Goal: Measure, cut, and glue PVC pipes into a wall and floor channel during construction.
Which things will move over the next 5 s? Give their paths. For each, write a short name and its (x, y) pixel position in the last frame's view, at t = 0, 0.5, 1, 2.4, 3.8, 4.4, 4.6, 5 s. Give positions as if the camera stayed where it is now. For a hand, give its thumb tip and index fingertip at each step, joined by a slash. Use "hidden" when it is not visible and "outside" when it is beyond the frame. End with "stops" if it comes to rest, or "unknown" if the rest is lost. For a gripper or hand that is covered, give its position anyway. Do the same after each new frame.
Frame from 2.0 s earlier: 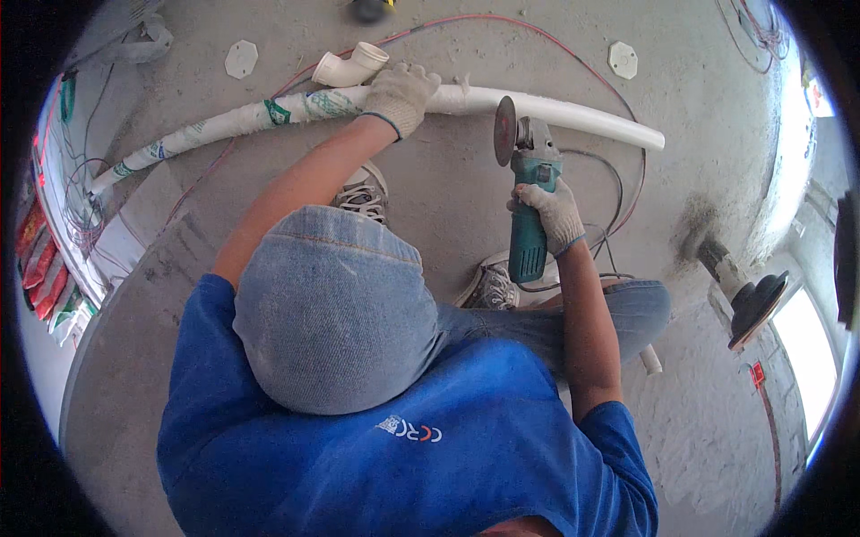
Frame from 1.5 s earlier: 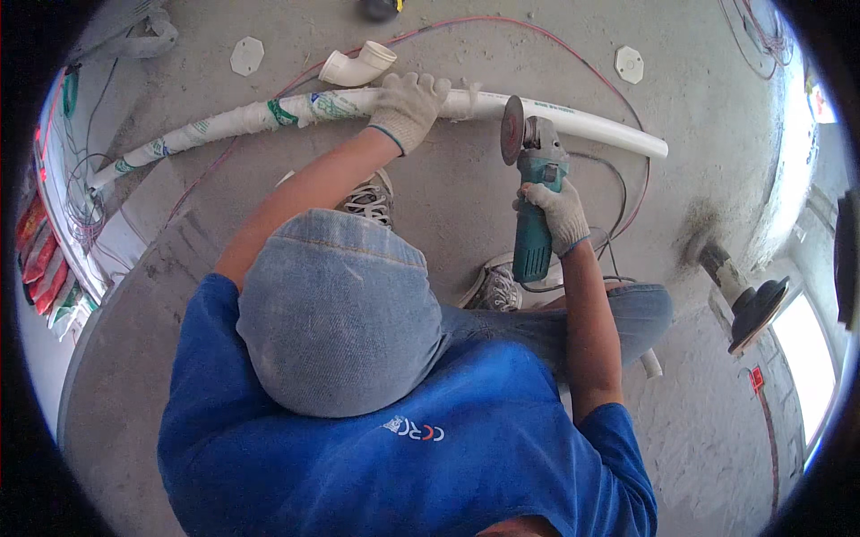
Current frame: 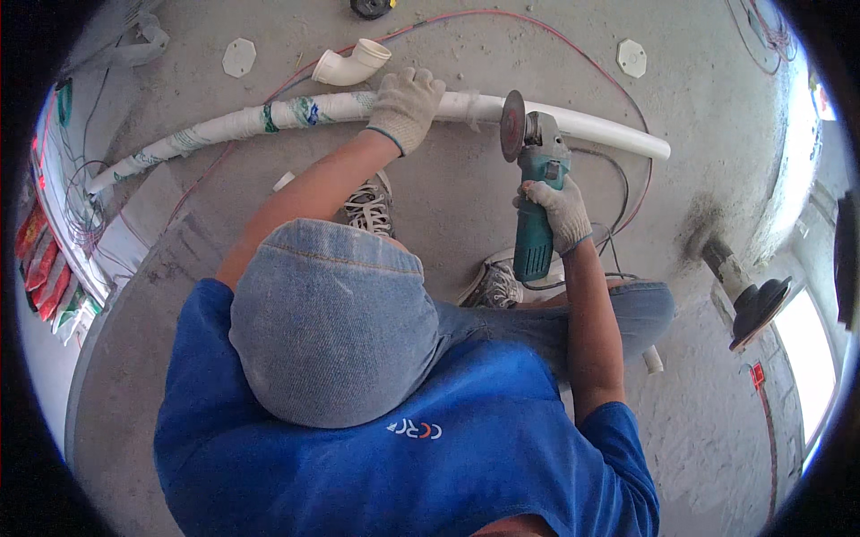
long white PVC pipe with printed wrap: (347, 106) (348, 107) (344, 108) (462, 106) (278, 372) hidden hidden hidden
short white PVC pipe with green lettering: hidden hidden hidden hidden (735, 226) (564, 385) (567, 380) (571, 406)
teal angle grinder: (540, 192) (537, 193) (535, 187) (689, 216) (695, 223) stops
left hand: (427, 104)/(432, 90) (428, 99)/(432, 90) (429, 100)/(433, 92) (512, 119)/(518, 87) (704, 203)/(723, 192) (550, 379)/(557, 395) (556, 373)/(567, 378) (552, 416)/(567, 400)
right hand: (529, 185)/(532, 178) (523, 186)/(526, 180) (523, 175)/(527, 170) (672, 204)/(662, 197) (645, 332)/(672, 329) (506, 420)/(527, 402) (507, 411)/(526, 415) (465, 420)/(465, 413)

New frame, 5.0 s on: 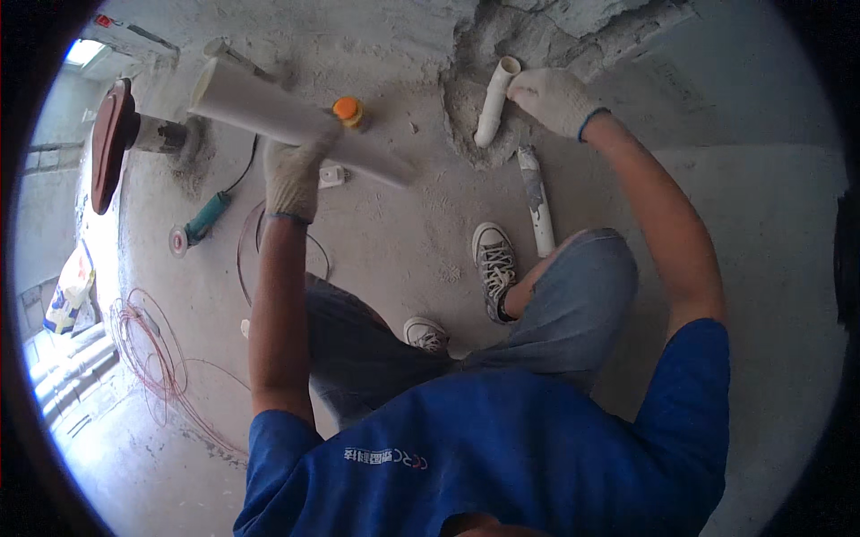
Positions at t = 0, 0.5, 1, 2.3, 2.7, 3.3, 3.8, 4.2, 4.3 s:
short white PVC pipe with green lettering: (306, 128) (305, 92) (256, 205) (290, 197) (288, 198) (341, 217) (365, 206) (346, 190) (348, 187)
white PVC elbow fitting: (383, 175) (383, 175) (379, 165) (285, 152) (257, 182) (308, 196) (349, 208) (379, 217) (379, 214)
left hand: (335, 124)/(319, 112) (333, 103)/(289, 97) (282, 207)/(256, 195) (224, 187)/(262, 161) (208, 203)/(229, 194) (286, 235)/(306, 227) (353, 196)/(359, 190) (363, 199)/(343, 190) (368, 208)/(347, 192)
right hand: (518, 88)/(517, 84) (470, 112)/(472, 102) (389, 180)/(378, 151) (396, 257)/(385, 218) (412, 179)/(398, 157) (429, 197)/(408, 178) (463, 220)/(452, 223) (414, 118)/(406, 106) (391, 104)/(374, 88)

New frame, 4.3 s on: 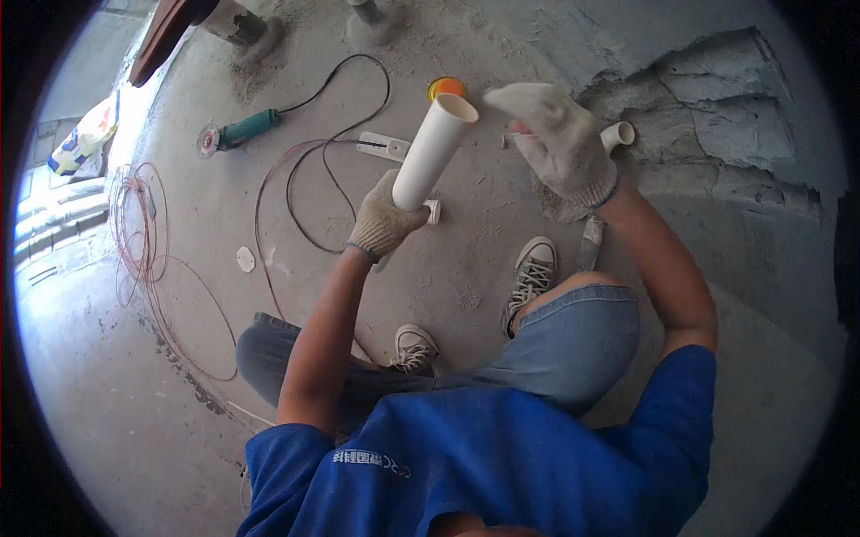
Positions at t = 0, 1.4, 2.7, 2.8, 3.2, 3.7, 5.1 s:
short white PVC pipe with green lettering: (417, 179) (352, 188) (338, 194) (337, 195) (341, 196) (338, 196) (357, 161)
orange glue cap with dauber: (449, 87) (449, 87) (444, 93) (444, 91) (456, 82) (475, 79) (502, 114)
left hand: (429, 211)/(412, 181) (302, 173)/(320, 171) (295, 189)/(309, 186) (295, 191)/(308, 188) (303, 195)/(321, 190) (303, 194)/(317, 190) (330, 157)/(343, 157)
right hand: (514, 128)/(508, 103) (451, 191)/(459, 213) (449, 96)/(446, 81) (448, 97)/(441, 80) (458, 91)/(457, 73) (462, 79)/(482, 74) (505, 109)/(498, 110)

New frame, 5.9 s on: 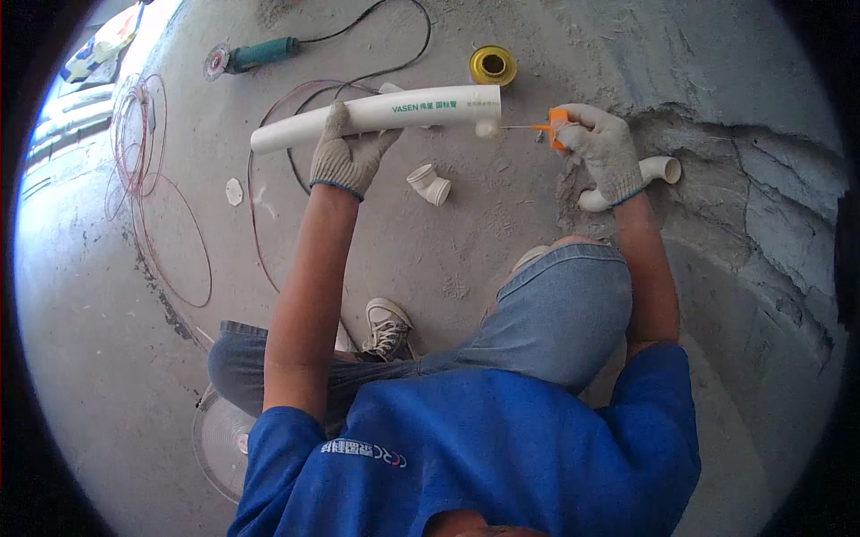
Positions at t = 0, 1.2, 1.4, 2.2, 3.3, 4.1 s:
short white PVC pipe with green lettering: (375, 113) (396, 137) (389, 134) (398, 132) (400, 133) (334, 103)
orange glue cap with dauber: (558, 128) (583, 137) (682, 189) (685, 189) (685, 192) (497, 67)
left hand: (337, 105)/(358, 105) (353, 120)/(374, 122) (347, 126)/(362, 126) (352, 122)/(370, 123) (356, 123)/(373, 122) (294, 98)/(310, 91)
right hand: (557, 123)/(554, 114) (603, 140)/(591, 136) (672, 184)/(681, 180) (677, 182)/(695, 184) (679, 189)/(688, 189) (503, 70)/(505, 39)

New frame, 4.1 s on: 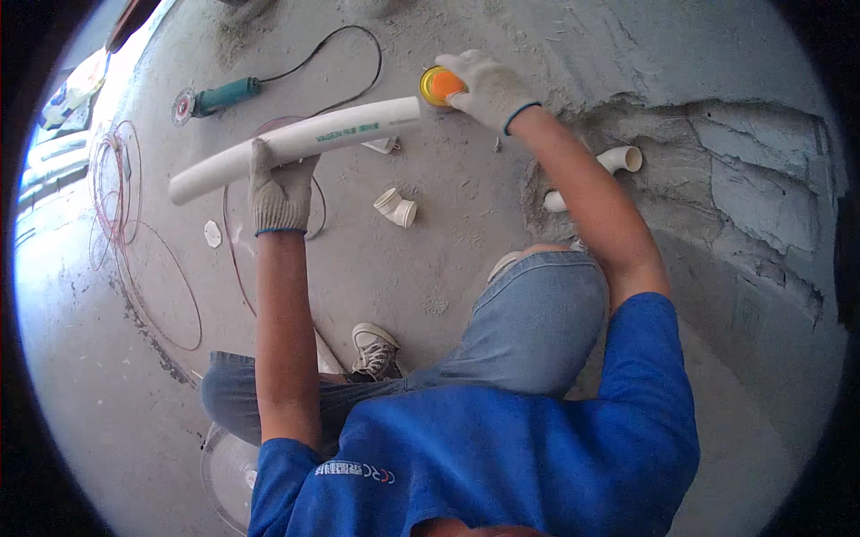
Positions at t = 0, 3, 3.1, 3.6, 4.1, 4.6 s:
short white PVC pipe with green lettering: (296, 141) (674, 186) (742, 195) (704, 187) (666, 181) hidden
left hand: (257, 141)/(273, 131) (728, 187)/(737, 166) (746, 200)/(750, 176) (725, 187)/(728, 174) (727, 183)/(731, 170) (733, 181)/(737, 162)
right hand: (451, 88)/(449, 57) (777, 190)/(779, 190) (779, 214)/(784, 210) (761, 200)/(754, 205) (769, 180)/(760, 191) (766, 178)/(758, 184)

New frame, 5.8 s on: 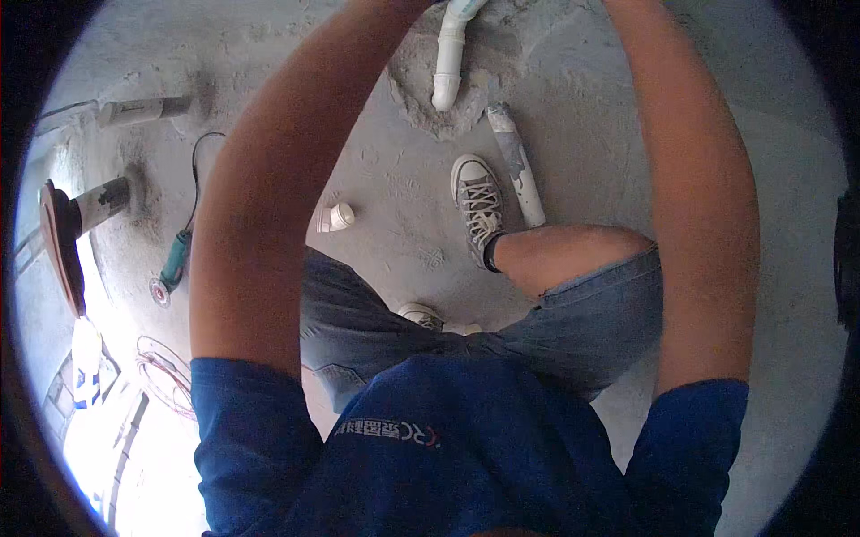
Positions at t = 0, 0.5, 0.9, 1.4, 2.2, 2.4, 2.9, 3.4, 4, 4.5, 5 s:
short white PVC pipe with green lettering: (468, 5) outside outside outside outside outside outside outside outside outside outside
white PVC elbow fitting: (336, 217) (336, 217) (343, 220) (310, 91) outside outside outside (527, 29) (559, 5) (573, 13) (564, 13)
left hand: outside (325, 230)/(307, 206) (343, 231)/(332, 203) (268, 85)/(293, 55) outside outside outside outside outside outside outside

